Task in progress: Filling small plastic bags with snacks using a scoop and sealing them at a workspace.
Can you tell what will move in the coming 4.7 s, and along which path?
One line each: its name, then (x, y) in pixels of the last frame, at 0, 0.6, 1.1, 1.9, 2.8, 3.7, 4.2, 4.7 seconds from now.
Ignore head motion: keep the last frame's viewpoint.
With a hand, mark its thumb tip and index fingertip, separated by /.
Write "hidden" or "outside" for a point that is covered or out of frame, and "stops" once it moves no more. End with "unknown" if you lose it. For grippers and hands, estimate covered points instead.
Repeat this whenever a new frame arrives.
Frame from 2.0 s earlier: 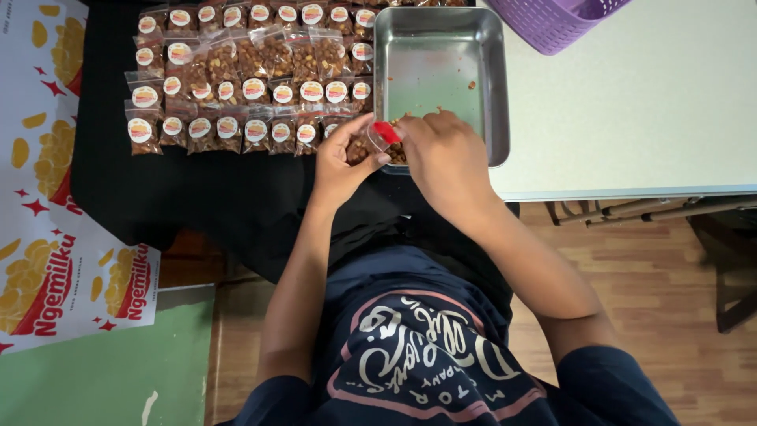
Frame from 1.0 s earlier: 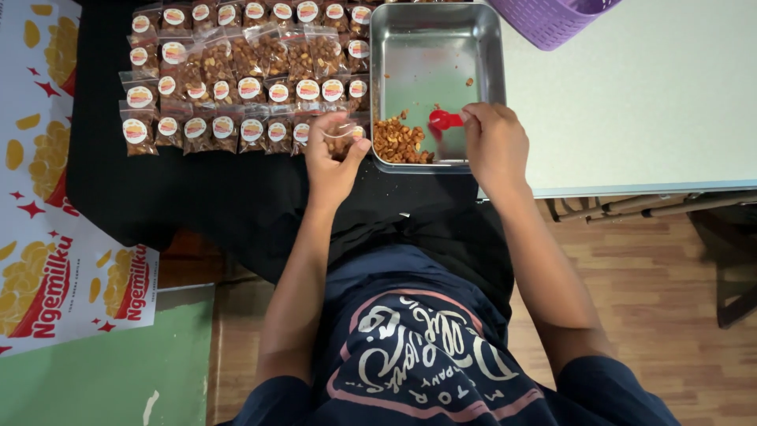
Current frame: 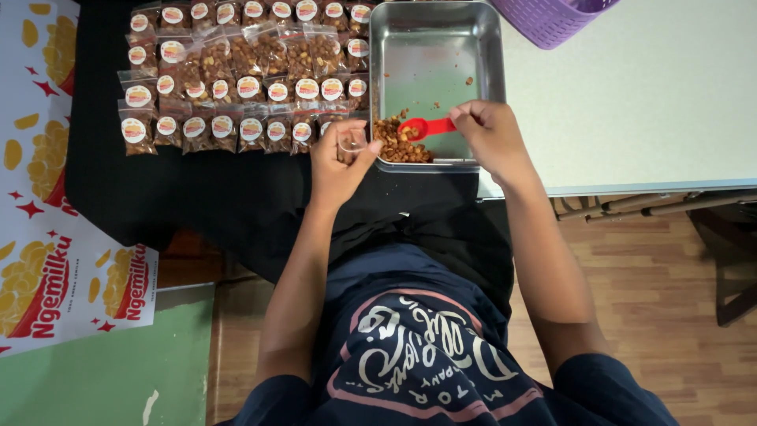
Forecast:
red plastic scoop: (428, 127) (386, 128) (413, 111) (436, 142) (395, 111) (437, 107) (457, 143) (440, 144)
small clear zip bag: (351, 144) (358, 147) (347, 136) (351, 129) (358, 140) (331, 137) (340, 133) (410, 135)
left hand: (378, 145)/(364, 127) (387, 153)/(370, 141) (360, 142)/(350, 113) (360, 135)/(352, 112) (380, 150)/(362, 118) (327, 132)/(331, 120) (338, 122)/(348, 107) (416, 123)/(422, 115)
right hand: (460, 115)/(450, 123) (409, 119)/(401, 121) (439, 115)/(432, 112) (458, 129)/(446, 133) (418, 99)/(406, 105) (459, 102)/(452, 102) (475, 134)/(480, 132) (434, 136)/(433, 123)

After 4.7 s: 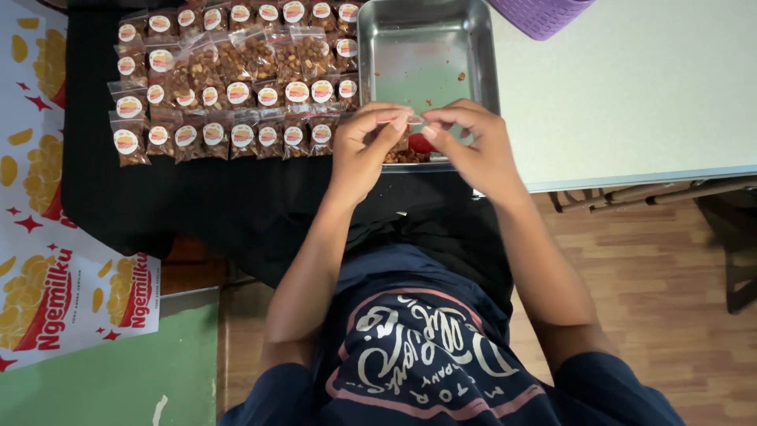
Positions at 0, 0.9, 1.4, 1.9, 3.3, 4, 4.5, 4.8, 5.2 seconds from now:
small clear zip bag: (400, 134) (408, 141) (406, 143) (407, 147) (394, 142) (255, 78) (241, 74) stops
left hand: (405, 121)/(410, 114) (401, 128)/(413, 110) (411, 142)/(410, 125) (413, 140)/(410, 133) (417, 164)/(396, 113) (268, 84)/(244, 54) (252, 67)/(216, 42) (297, 53)/(286, 46) (330, 77)/(317, 60)
right hand: (424, 134)/(423, 121) (407, 137)/(413, 121) (414, 143)/(418, 131) (414, 144)/(419, 136) (396, 137)/(399, 131) (425, 114)/(426, 99) (463, 68)/(464, 54) outside outside

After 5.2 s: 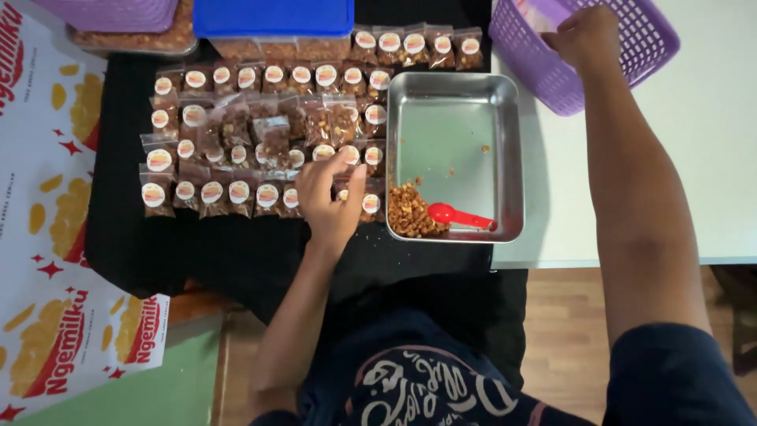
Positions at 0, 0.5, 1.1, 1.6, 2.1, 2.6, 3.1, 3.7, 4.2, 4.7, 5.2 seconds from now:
small clear zip bag: hidden hidden (452, 224) (451, 252) (416, 295) (424, 302) (423, 297) (423, 294) (424, 325) stops
left hand: (362, 165)/(352, 152) (367, 173)/(360, 161) (428, 226)/(427, 199) (438, 264)/(439, 262) (426, 320)/(430, 324) (414, 318)/(419, 317) (410, 312)/(412, 321) (432, 329)/(430, 327) (431, 339)/(432, 308) stops
right hand: (542, 35)/(556, 35) (583, 19)/(588, 15) (474, 212)/(470, 213) (465, 269)/(483, 255) (436, 319)/(431, 324) (431, 317)/(430, 324) (428, 312)/(431, 309) (437, 310)/(429, 309) (428, 322)/(429, 326) (436, 323)/(415, 324) (444, 326)/(412, 318)

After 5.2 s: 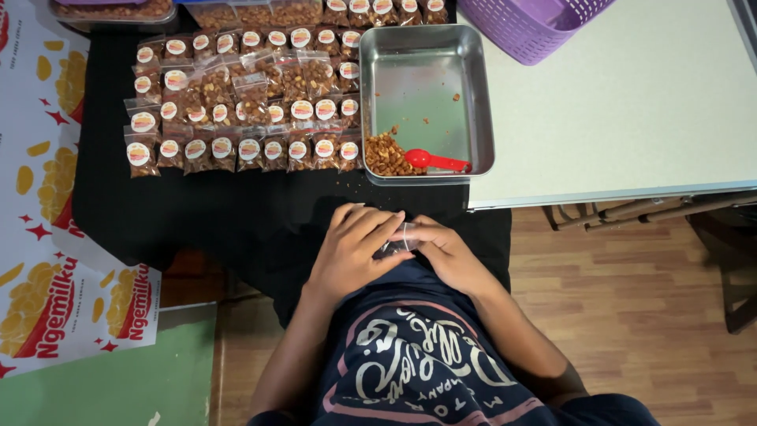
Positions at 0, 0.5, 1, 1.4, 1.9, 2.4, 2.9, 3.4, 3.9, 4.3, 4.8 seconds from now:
red plastic scoop: (435, 161) (432, 159) (431, 159) (431, 156) (433, 165) (436, 136) (421, 141) (413, 145) (419, 129) (398, 139) (382, 133)
small clear zip bag: (399, 238) (374, 213) (356, 150) (356, 155) (356, 155) (356, 154) (358, 154) (361, 154) (369, 155) (368, 156) (361, 153)
left hand: (408, 248)/(403, 215) (393, 226)/(379, 191) (386, 158)/(360, 127) (383, 158)/(359, 128) (381, 158)/(359, 129) (382, 160)/(359, 129) (381, 161)/(357, 129) (382, 163)/(356, 128) (390, 165)/(363, 129) (390, 166)/(365, 131) (384, 162)/(356, 126)
right hand: (418, 240)/(388, 234) (449, 180)/(443, 168) (453, 170)/(454, 164) (450, 171)/(450, 157) (450, 165)/(452, 152) (452, 141)/(452, 119) (431, 146)/(428, 133) (412, 154)/(413, 146) (422, 139)/(424, 127) (406, 146)/(407, 129) (402, 128)/(400, 129)

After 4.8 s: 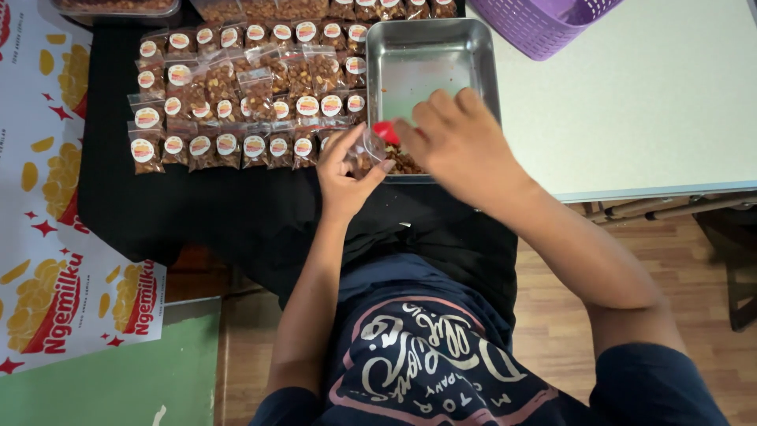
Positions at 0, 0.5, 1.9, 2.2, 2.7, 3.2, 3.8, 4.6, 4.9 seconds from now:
red plastic scoop: (389, 131) (426, 133) (408, 124) (391, 137) (379, 133) (434, 125) (420, 157) (431, 145) (426, 137)
small clear zip bag: (367, 150) (349, 143) (365, 146) (366, 149) (367, 149) (364, 148) (350, 153) (346, 157) (360, 158)
left hand: (389, 160)/(361, 123) (360, 151)/(348, 121) (381, 156)/(366, 124) (387, 163)/(365, 126) (384, 172)/(358, 127) (378, 164)/(354, 124) (367, 169)/(348, 125) (381, 166)/(356, 142) (389, 168)/(370, 135)
right hand: (410, 126)/(407, 127) (437, 138)/(437, 126) (412, 138)/(411, 120) (408, 137)/(406, 128) (390, 127)/(392, 130) (447, 134)/(443, 118) (428, 162)/(425, 154) (433, 153)/(432, 142) (431, 146)/(430, 130)

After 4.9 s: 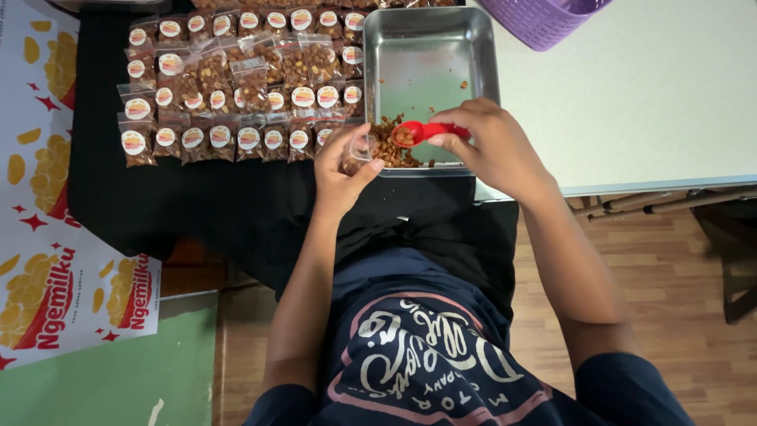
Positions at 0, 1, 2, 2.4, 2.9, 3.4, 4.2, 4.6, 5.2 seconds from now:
red plastic scoop: (425, 130) (380, 135) (406, 130) (415, 129) (423, 114) (401, 124) (384, 119) (432, 120) (418, 145)
small clear zip bag: (357, 151) (364, 150) (357, 142) (358, 142) (361, 143) (361, 149) (365, 142) (343, 132) (338, 139)
left hand: (387, 162)/(368, 127) (395, 166)/(375, 130) (382, 157)/(355, 117) (385, 159)/(358, 119) (387, 156)/(359, 117) (391, 157)/(363, 119) (384, 155)/(359, 120) (346, 139)/(332, 120) (343, 141)/(341, 120)
right hand: (430, 140)/(429, 123) (399, 136)/(399, 137) (410, 133)/(403, 129) (418, 127)/(411, 126) (432, 119)/(422, 113) (412, 121)/(400, 111) (404, 123)/(397, 119) (444, 128)/(438, 117) (424, 155)/(416, 142)

